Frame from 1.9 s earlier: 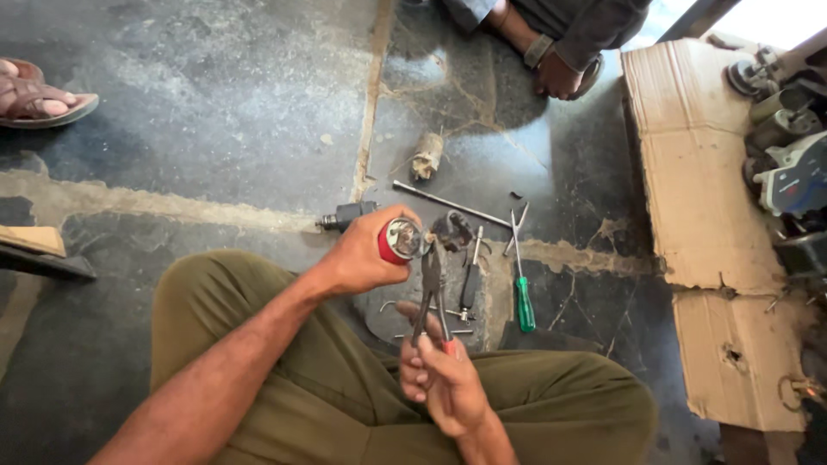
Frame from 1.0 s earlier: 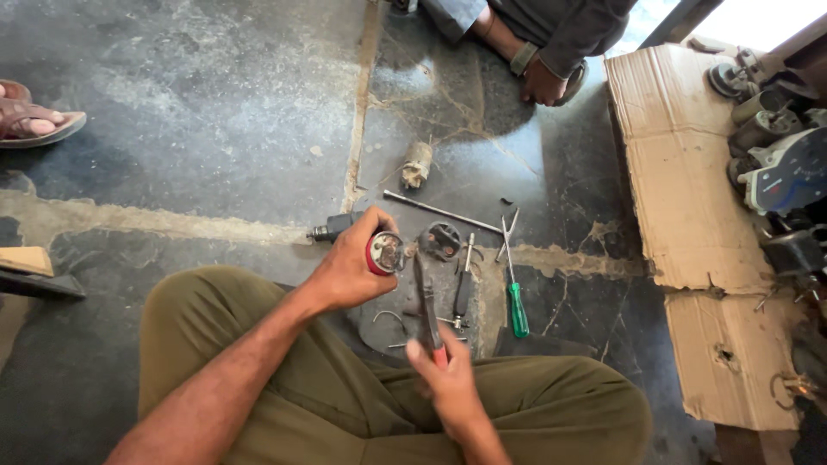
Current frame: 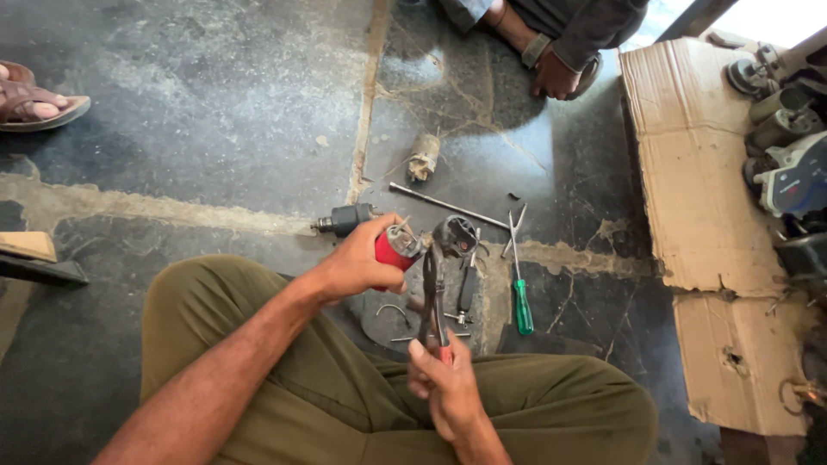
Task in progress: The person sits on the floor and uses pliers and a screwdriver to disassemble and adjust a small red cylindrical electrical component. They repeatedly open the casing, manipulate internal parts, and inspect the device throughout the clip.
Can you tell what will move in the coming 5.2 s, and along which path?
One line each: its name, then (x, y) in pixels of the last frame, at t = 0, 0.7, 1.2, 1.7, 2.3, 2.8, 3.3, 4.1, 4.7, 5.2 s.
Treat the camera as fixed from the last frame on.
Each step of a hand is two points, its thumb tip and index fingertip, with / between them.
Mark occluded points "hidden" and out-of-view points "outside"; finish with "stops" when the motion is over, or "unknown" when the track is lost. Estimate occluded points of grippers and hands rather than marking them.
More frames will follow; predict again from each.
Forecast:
red cylindrical solenoid: (398, 245) (405, 274) (393, 247) (385, 247) (421, 243) (367, 255) (416, 297) (414, 256) (416, 250) (408, 249)
red-handled pliers: (434, 300) (452, 298) (455, 305) (431, 308) (475, 293) (407, 340) (510, 288) (471, 322) (459, 287) (467, 299)
black solenoid end cap with copper terminals: (456, 235) (446, 239) (450, 240) (441, 252) (485, 233) (382, 298) (551, 231) (494, 244) stops
left hand: (402, 283)/(408, 243) (410, 230)/(421, 277) (418, 255)/(395, 242) (400, 236)/(400, 223) (401, 273)/(422, 225) (392, 230)/(399, 258) (426, 263)/(422, 297) (433, 262)/(423, 265) (403, 259)/(400, 242) (405, 256)/(398, 240)
right hand: (417, 341)/(422, 300) (448, 325)/(470, 285) (443, 346)/(448, 311) (427, 372)/(405, 333) (461, 326)/(488, 296) (425, 367)/(421, 322) (478, 324)/(483, 296) (482, 319)/(458, 316) (477, 318)/(459, 337) (470, 307)/(453, 331)

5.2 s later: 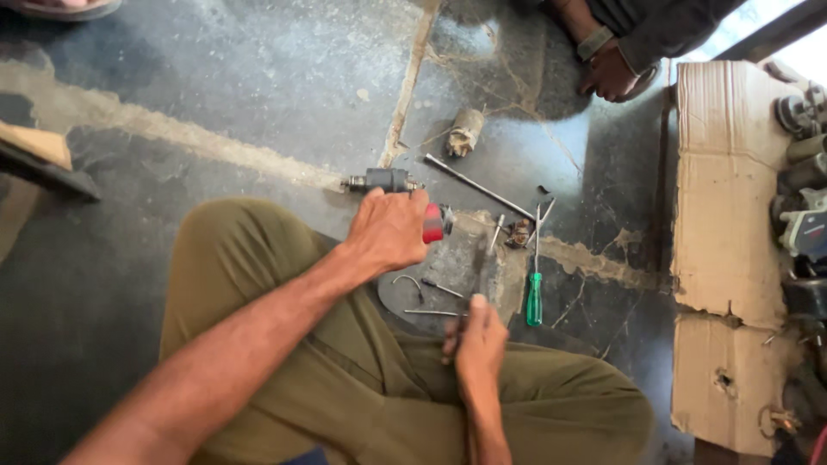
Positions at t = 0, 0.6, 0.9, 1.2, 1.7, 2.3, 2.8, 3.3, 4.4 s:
red cylindrical solenoid: (430, 222) (428, 216) (436, 216) (429, 216) (421, 210) (421, 203) (424, 203) (420, 224) (422, 232)
red-handled pliers: (482, 282) (477, 277) (650, 442) (514, 271) (501, 278) (475, 265) (468, 268) (444, 274) (439, 273)
left hand: (426, 229)/(422, 211) (425, 227)/(423, 202) (426, 227)/(425, 205) (419, 228)/(421, 206) (414, 224)/(415, 203) (425, 224)/(413, 195) (436, 232)/(426, 201) (415, 238)/(423, 206) (409, 241)/(407, 214)
right hand: (485, 290)/(462, 310) (485, 286)/(464, 303) (646, 388)/(579, 357) (517, 318)/(493, 313) (503, 313)/(481, 311) (476, 297)/(447, 294) (451, 303)/(445, 296) (433, 312)/(461, 263) (434, 318)/(462, 276)

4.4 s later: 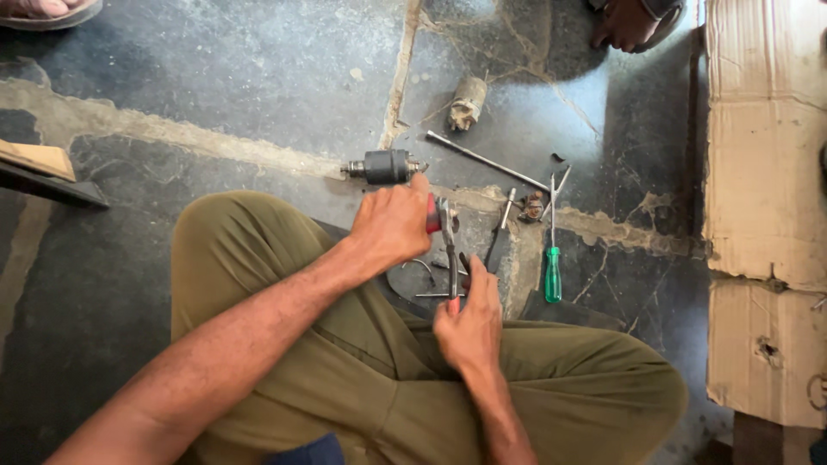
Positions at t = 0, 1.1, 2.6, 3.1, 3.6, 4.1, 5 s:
red cylindrical solenoid: (430, 214) (442, 207) (430, 185) (429, 183) (440, 210) (443, 220) (448, 234)
red-handled pliers: (451, 254) (479, 276) (564, 318) (508, 252) (490, 269) stops
left hand: (417, 224)/(414, 197) (463, 238)/(457, 189) (408, 184)/(424, 165) (451, 203)/(439, 166) (473, 240)/(461, 197) (476, 258)/(471, 208) (474, 280)/(482, 229)
right hand: (449, 301)/(475, 256) (489, 277)/(468, 271) (514, 296)/(560, 285) (468, 280)/(494, 272) (471, 282)/(466, 282) (480, 284)/(472, 280) (481, 283)/(468, 278)

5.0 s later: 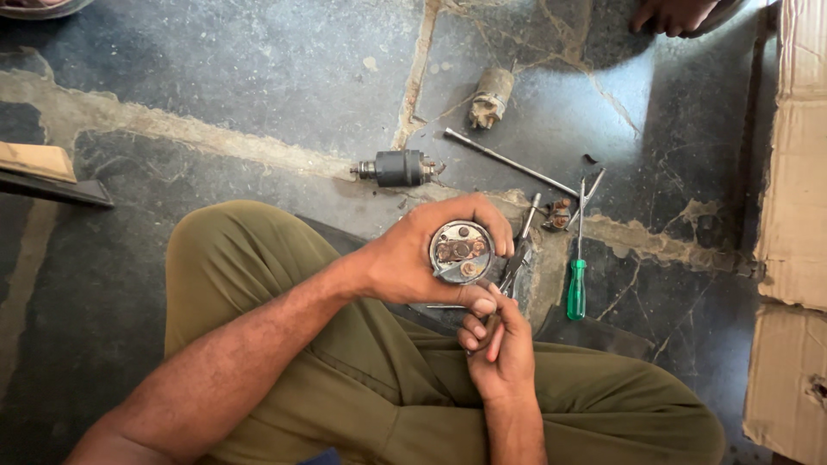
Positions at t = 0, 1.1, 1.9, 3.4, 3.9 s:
red cylindrical solenoid: (461, 252) (460, 256) (456, 251) (464, 205) (468, 219)
left hand: (488, 303)/(499, 248) (484, 310)/(498, 257) (481, 312)/(492, 257) (461, 195)/(472, 193) (470, 208)/(478, 209)
right hand: (498, 292)/(484, 284) (495, 289)/(492, 296) (493, 288)/(482, 285) (539, 303)/(539, 254) (538, 318)/(539, 283)

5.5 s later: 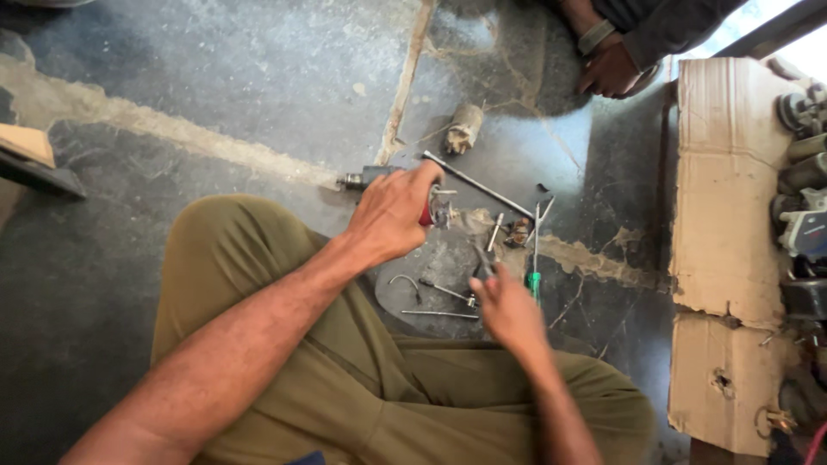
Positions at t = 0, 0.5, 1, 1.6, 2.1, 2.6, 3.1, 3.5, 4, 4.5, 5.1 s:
red cylindrical solenoid: (429, 207) (430, 203) (393, 170) (362, 166) (367, 153) (382, 140) (382, 135) (376, 133) (383, 140) (385, 138) (378, 144)
red-handled pliers: (483, 265) (436, 249) stops
black-handled socket driver with T-bar: (491, 248) (483, 263) (536, 255) (471, 266) (400, 277) (416, 273) (413, 271) (398, 272) (411, 271) (407, 268) (466, 254)
left hand: (425, 224)/(432, 181) (445, 225)/(440, 189) (389, 136)/(398, 149) (353, 131)/(359, 144) (348, 120)/(369, 129) (356, 106)/(389, 118) (351, 102)/(393, 110) (348, 97)/(388, 109) (353, 109)/(388, 126) (357, 105)/(393, 120) (400, 131)/(366, 114)
right hand: (473, 283)/(492, 268) (464, 284)/(496, 266) (518, 273)/(542, 261) (508, 276)/(470, 273) (415, 312)/(415, 283) (442, 299)/(420, 276) (443, 295)/(406, 281) (399, 301)/(419, 269) (424, 298)/(432, 260) (414, 299)/(424, 267) (466, 278)/(481, 247)

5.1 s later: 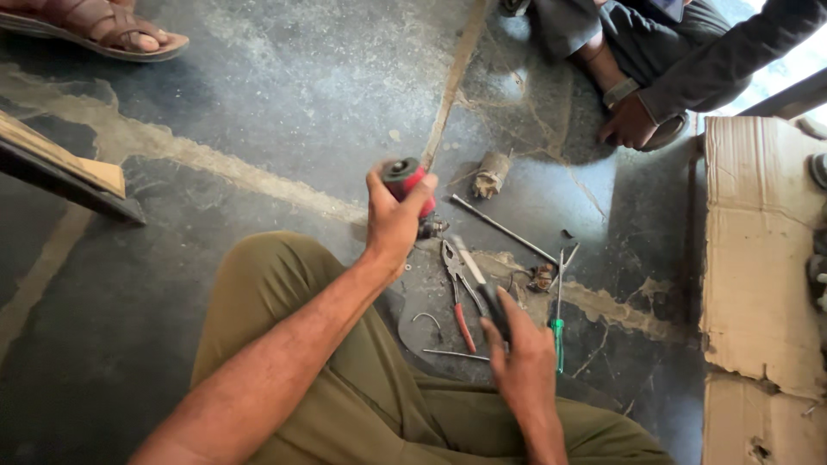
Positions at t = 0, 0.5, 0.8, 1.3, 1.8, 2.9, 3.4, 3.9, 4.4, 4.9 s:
red cylindrical solenoid: (410, 186) (451, 210) (464, 230) (469, 245) (458, 248) (456, 218) (458, 220) (454, 218) (437, 217) (414, 212)
red-handled pliers: (460, 288) (460, 288) (460, 288) (460, 288) (456, 295) (489, 309) (491, 303) (497, 293) (527, 298) (448, 314)
black-handled socket driver with T-bar: (488, 296) (518, 306) (496, 304) (476, 293) (483, 294) (505, 303) stops
left hand: (431, 176)/(400, 158) (477, 232)/(460, 183) (476, 254)/(482, 209) (470, 266)/(487, 231) (445, 259)/(477, 227) (451, 231)/(478, 225) (450, 234)/(478, 229) (439, 235)/(474, 224) (443, 198)/(433, 191) (395, 181)/(429, 203)
right hand: (487, 319)/(504, 290) (511, 318)/(528, 305) (473, 325)/(501, 301) (451, 311)/(462, 310) (441, 320)/(461, 310) (486, 342)/(471, 326) (477, 344)/(470, 327) (496, 342)/(498, 313) (509, 328)/(514, 324) (443, 348)/(451, 335)

